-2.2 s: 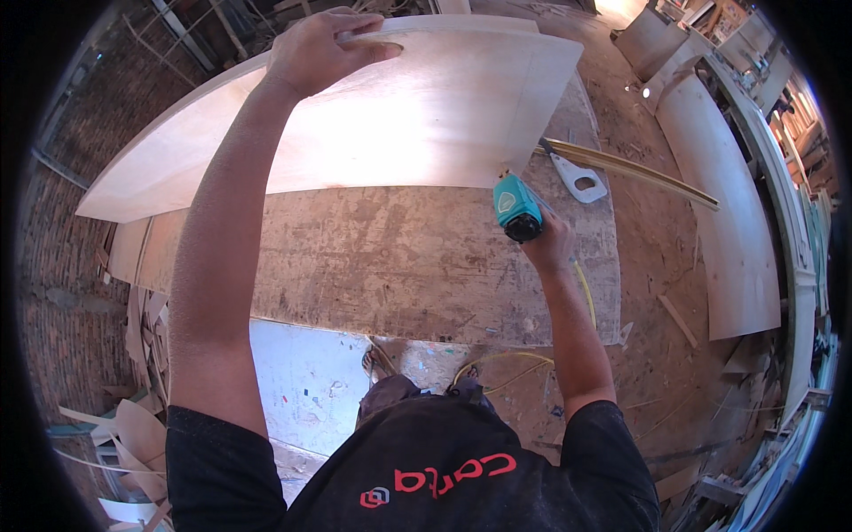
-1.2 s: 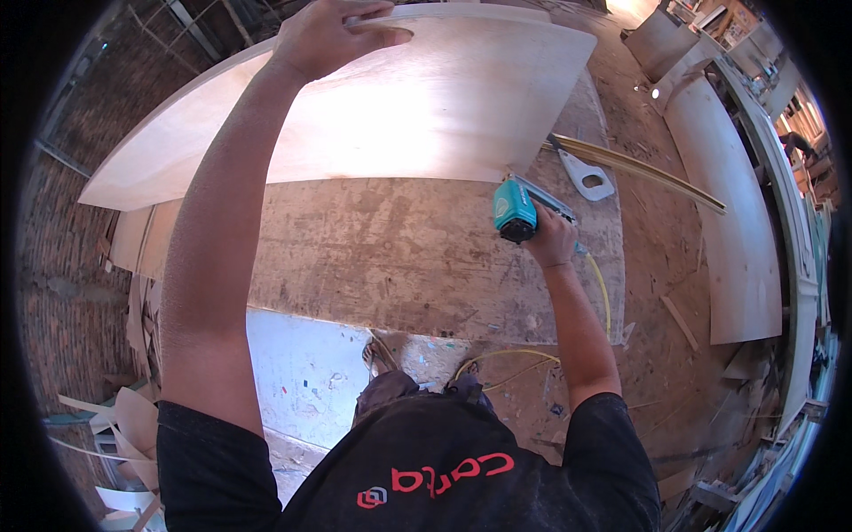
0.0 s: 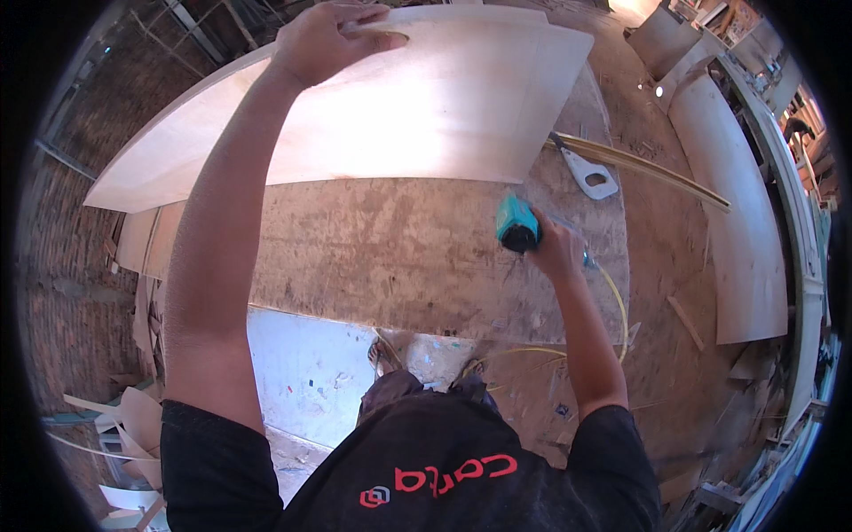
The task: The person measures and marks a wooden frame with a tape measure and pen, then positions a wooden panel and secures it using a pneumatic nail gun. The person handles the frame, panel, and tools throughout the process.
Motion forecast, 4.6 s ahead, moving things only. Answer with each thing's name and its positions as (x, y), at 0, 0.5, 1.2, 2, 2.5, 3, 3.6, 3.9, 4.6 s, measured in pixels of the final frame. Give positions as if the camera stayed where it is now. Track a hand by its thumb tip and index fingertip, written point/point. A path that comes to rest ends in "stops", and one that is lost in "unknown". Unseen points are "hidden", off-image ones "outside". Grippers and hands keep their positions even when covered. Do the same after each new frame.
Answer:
large pale wooden panel: (362, 110) (319, 124) (266, 146) (219, 140) (234, 132) (217, 134) (200, 152) (205, 145) (207, 142)
teal pneumatic nail gun: (518, 223) (545, 265) (557, 265) (557, 265) (560, 263) (508, 265) (205, 198) (224, 186) (225, 182)
left hand: (398, 45)/(379, 14) (413, 60)/(386, 24) (199, 118)/(164, 70) (206, 117)/(196, 95) (209, 112)/(200, 89) (205, 121)/(198, 95) (207, 131)/(204, 106) (210, 119)/(207, 96) (210, 122)/(206, 95)
right hand: (532, 239)/(535, 211) (565, 270)/(568, 242) (459, 58)/(475, 28) (556, 317)/(566, 299) (585, 297)/(586, 285) (519, 287)/(544, 269) (247, 207)/(253, 181) (257, 193)/(262, 169) (252, 191)/(259, 162)

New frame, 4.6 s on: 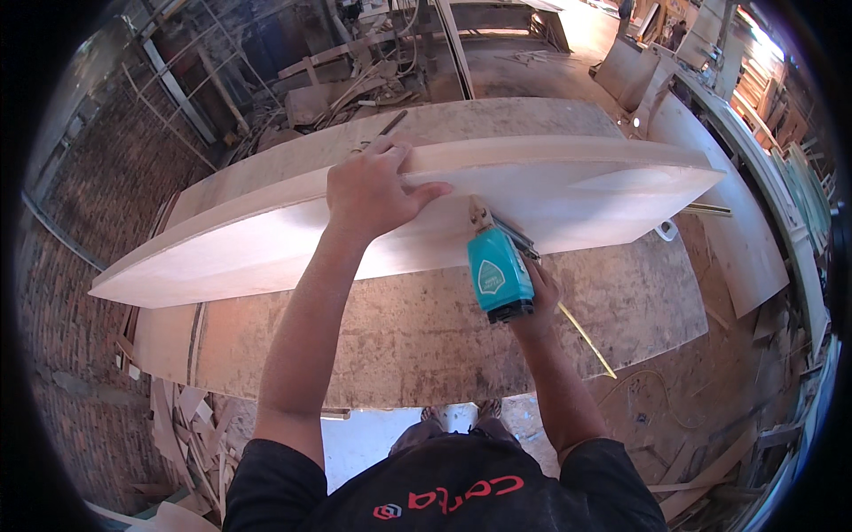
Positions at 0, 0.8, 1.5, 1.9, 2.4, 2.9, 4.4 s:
large pale wooden panel: (426, 219) (413, 218) (412, 214) (416, 209) (414, 205) (416, 203) (403, 206)
left hand: (448, 193)/(404, 155) (448, 189)/(404, 150) (451, 180)/(400, 154) (447, 175)/(400, 149) (445, 166)/(402, 136) (444, 165)/(400, 129) (442, 148)/(398, 134)

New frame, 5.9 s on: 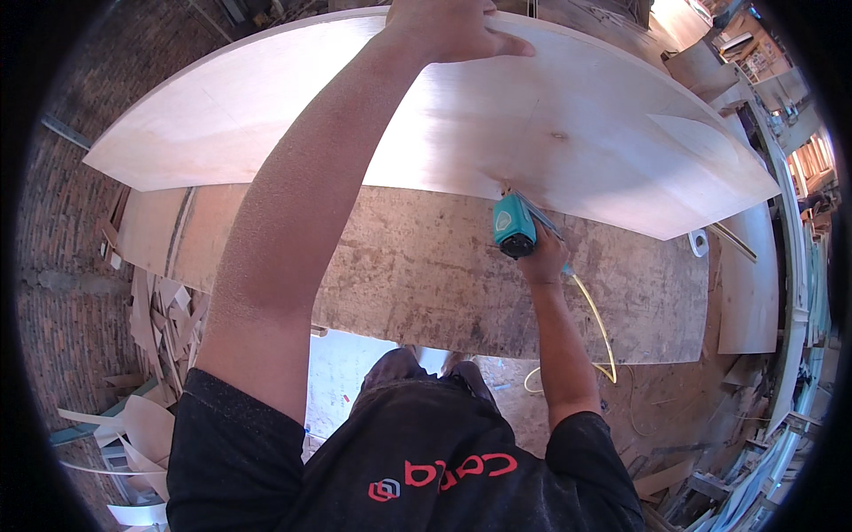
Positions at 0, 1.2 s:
large pale wooden panel: (446, 113) (463, 116)
teal pneumatic nail gun: (514, 223) (536, 264)
left hand: (527, 52)/(474, 26) (506, 72)/(476, 24)
right hand: (518, 232)/(528, 212) (536, 285)/(549, 256)

